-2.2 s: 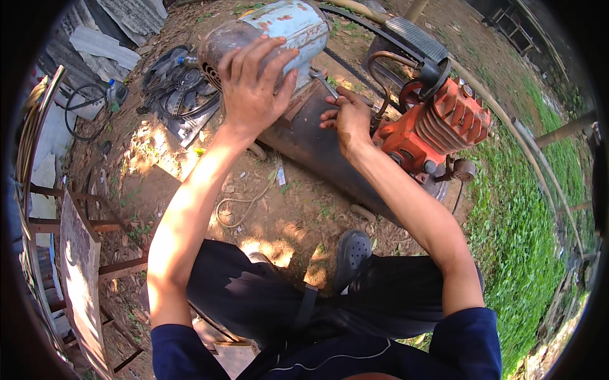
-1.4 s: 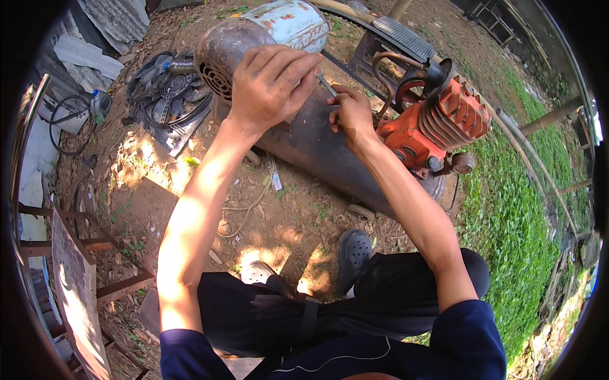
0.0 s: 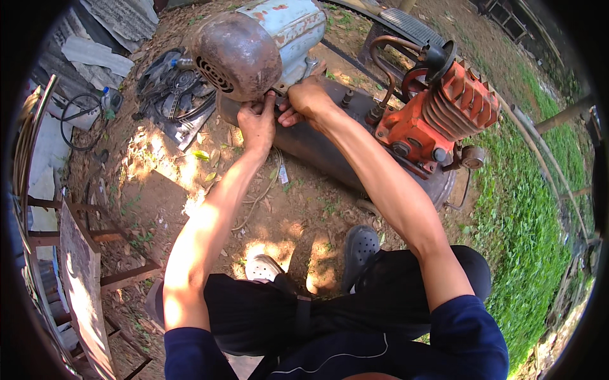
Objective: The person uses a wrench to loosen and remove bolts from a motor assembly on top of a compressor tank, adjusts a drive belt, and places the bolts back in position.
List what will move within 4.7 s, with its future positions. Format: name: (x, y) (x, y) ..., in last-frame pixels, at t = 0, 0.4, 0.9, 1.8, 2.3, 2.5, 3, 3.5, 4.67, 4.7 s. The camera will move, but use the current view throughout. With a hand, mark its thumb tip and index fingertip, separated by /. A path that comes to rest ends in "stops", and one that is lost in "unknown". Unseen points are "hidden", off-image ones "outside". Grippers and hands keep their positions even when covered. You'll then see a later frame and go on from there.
silver combination wrench: (307, 72) (311, 75) (330, 70) (334, 58) (325, 70) (320, 73) (372, 37) (499, 111) (380, 54) (378, 54)
left hand: (272, 93)/(270, 102) (273, 92)/(269, 102) (274, 90)/(272, 94) (285, 87)/(278, 90) (277, 100)/(272, 106) (291, 118)/(275, 125) (376, 77)/(354, 85) (441, 70)/(409, 50) (441, 85)/(417, 79) (439, 83)/(416, 77)
right hand: (290, 94)/(287, 99) (308, 92)/(304, 102) (340, 78)/(348, 81) (356, 72)/(357, 70) (337, 86)/(343, 83) (326, 86)/(331, 87) (392, 41)/(393, 47) (510, 114)/(510, 128) (393, 49)/(391, 51) (387, 49)/(385, 50)

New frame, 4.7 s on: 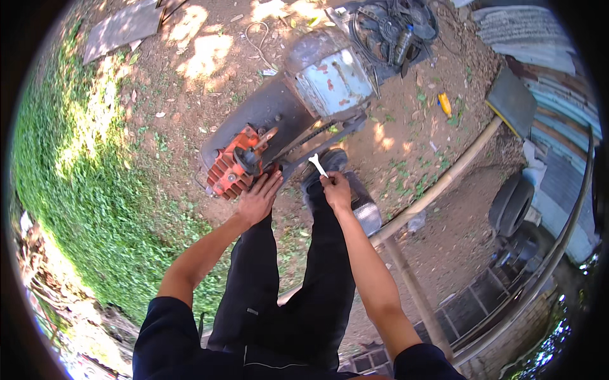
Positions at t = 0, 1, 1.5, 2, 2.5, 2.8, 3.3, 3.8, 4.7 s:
silver combination wrench: (321, 168) (317, 124) (319, 110) (314, 116) (315, 110) (317, 106) (317, 114) (319, 109) (326, 123)
black rubber drive belt: (319, 148) (304, 157) (265, 147) (282, 130) (288, 134) stops
left hand: (274, 196)/(280, 177) (314, 157)/(306, 153) (312, 143)/(306, 135) (303, 100)/(301, 91) (303, 103)/(306, 96) (305, 106)/(306, 96) (308, 109)/(306, 98) (318, 112)/(304, 98) (323, 110)/(317, 114)
right hand: (321, 176)/(323, 176) (323, 133)/(321, 129) (322, 119)/(324, 109) (314, 123)/(318, 114) (317, 122)/(322, 116) (319, 119)/(327, 116) (322, 128)/(325, 119) (327, 124)/(328, 118) (327, 133)/(334, 127)

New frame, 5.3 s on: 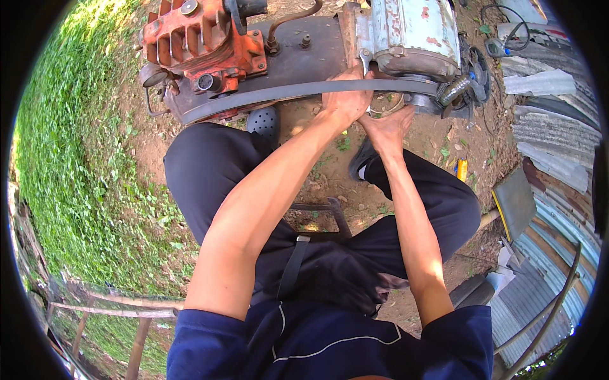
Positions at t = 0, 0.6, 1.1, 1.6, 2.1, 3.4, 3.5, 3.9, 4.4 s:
silver combination wrench: (365, 72) (370, 69) (370, 70) (371, 71) (366, 75) (352, 80) (337, 71) (335, 90) (378, 104)
black rubber drive belt: (306, 88) (306, 88) (306, 88) (306, 88) (306, 92) (307, 100) (305, 104) (308, 104) (316, 87)
left hand: (370, 74)/(358, 75) (374, 83)/(362, 78) (377, 81)/(368, 85) (373, 81)/(363, 80) (357, 47)/(362, 41) (347, 48)/(353, 33) (346, 48)/(350, 36) (365, 54)/(364, 42) (366, 54)/(365, 48)
right hand: (355, 109)/(408, 96) (359, 106)/(403, 86) (366, 109)/(407, 86) (366, 105)/(409, 84) (363, 93)/(355, 104) (362, 71)/(323, 99) (339, 71)/(306, 100) (326, 89)/(324, 124) (370, 115)/(386, 147)

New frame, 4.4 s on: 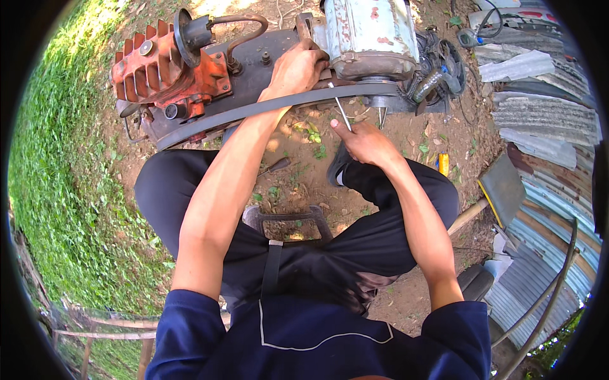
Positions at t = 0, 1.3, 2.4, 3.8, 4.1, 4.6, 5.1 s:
silver combination wrench: (342, 111) (328, 94) (313, 68) (313, 66) (315, 68) (314, 68) (316, 75)
black rubber drive belt: (281, 102) (273, 89) (277, 102) (271, 99) stops
left hand: (325, 64)/(325, 57) (308, 72)/(302, 71) (309, 63)/(305, 62) (280, 91)/(274, 86) (287, 104)/(279, 96) (282, 109)/(280, 101) (304, 127)/(299, 119)
right hand: (333, 123)/(354, 152) (334, 107)/(327, 116) (280, 93)/(283, 89) (285, 101)/(281, 78) (292, 99)/(286, 84) (293, 95)/(288, 89) (312, 112)/(305, 102)

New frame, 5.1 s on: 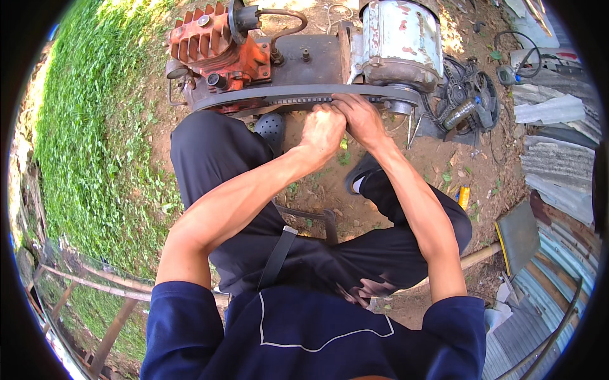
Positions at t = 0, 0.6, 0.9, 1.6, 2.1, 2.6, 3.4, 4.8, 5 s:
silver combination wrench: (350, 79) (362, 79) (349, 79) (313, 62) (310, 57) (349, 71) (341, 90) (308, 57) (311, 64)
left hand: (331, 125)/(327, 117) (368, 128)/(361, 126) (347, 124)/(341, 123) (298, 61)/(303, 75) (301, 52)/(305, 54) (320, 93)/(313, 89) (328, 110)/(330, 116) (296, 53)/(303, 59) (301, 59)/(303, 65)
right hand: (341, 112)/(336, 102) (373, 121)/(361, 104) (350, 121)/(340, 103) (309, 70)/(303, 52) (318, 61)/(315, 53) (325, 94)/(321, 85) (337, 119)/(330, 97) (313, 62)/(310, 49) (317, 66)/(314, 59)

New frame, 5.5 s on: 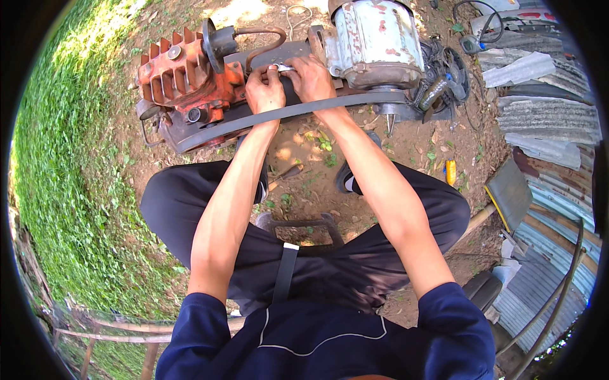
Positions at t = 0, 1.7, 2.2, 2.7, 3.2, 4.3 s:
silver combination wrench: (285, 68) (351, 93) (361, 118) (354, 136) (343, 152) (308, 85)
left hand: (272, 67)/(272, 69) (360, 110)/(358, 116) (332, 76)/(332, 67) (324, 73)/(324, 61) (317, 67)/(312, 63) (288, 78)/(285, 76)
right hand: (289, 72)/(288, 64) (363, 121)/(362, 103) (371, 140)/(367, 139) (362, 152)/(361, 152) (345, 175)/(345, 176) (292, 92)/(289, 96)

